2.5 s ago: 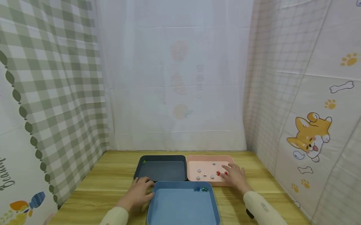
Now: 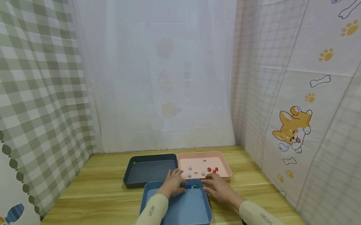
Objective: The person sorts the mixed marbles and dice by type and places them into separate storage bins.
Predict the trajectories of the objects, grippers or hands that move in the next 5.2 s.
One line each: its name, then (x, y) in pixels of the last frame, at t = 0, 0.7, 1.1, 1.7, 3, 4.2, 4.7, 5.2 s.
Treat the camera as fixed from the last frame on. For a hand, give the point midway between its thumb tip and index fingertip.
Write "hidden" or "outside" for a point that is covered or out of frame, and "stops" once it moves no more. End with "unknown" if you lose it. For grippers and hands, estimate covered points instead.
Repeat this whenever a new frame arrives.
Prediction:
blue marble: (187, 187) (185, 187) (180, 180) (155, 164) hidden hidden hidden hidden
left hand: (190, 191) (188, 191) (183, 183) (158, 166) (165, 163) (193, 189) stops

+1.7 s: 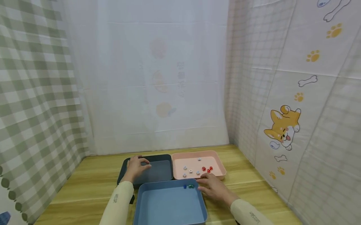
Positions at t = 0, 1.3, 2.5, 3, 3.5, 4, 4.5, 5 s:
blue marble: (185, 186) (185, 186) (185, 186) (185, 186) (185, 187) (185, 188) (182, 180) (172, 172)
left hand: (153, 167) (160, 164) (188, 189) (188, 191) (188, 191) (189, 191) (185, 184) (176, 175)

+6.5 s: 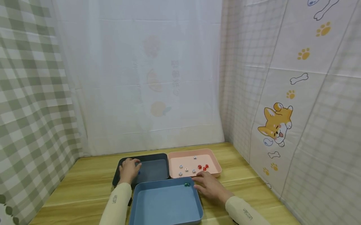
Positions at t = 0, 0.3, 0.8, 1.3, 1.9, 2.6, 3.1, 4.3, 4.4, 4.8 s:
green marble: (186, 184) (186, 184) (186, 184) (186, 184) (186, 184) (186, 185) (185, 184) (168, 170) (165, 169) (155, 167)
left hand: (142, 164) (149, 162) (169, 166) (185, 178) (189, 186) (189, 189) (188, 188) (171, 172) (168, 171) (158, 169)

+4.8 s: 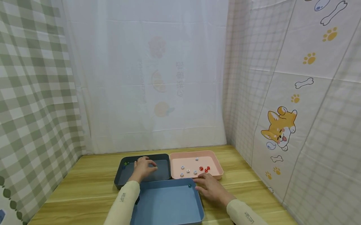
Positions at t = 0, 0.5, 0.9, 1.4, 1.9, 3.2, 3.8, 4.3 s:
green marble: (157, 167) (148, 166) (143, 166) (144, 173) hidden hidden hidden hidden
left hand: (159, 169) (150, 169) (145, 168) (146, 165) (161, 161) (192, 188) (195, 191) (194, 191)

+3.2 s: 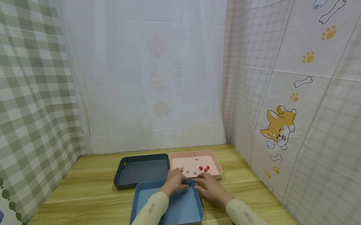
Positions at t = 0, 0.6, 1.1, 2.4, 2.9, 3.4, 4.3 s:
green marble: (190, 185) (191, 187) (190, 186) (168, 165) (150, 163) (144, 161) hidden
left hand: (192, 188) (195, 191) (194, 190) (171, 167) (152, 165) (146, 163) unknown

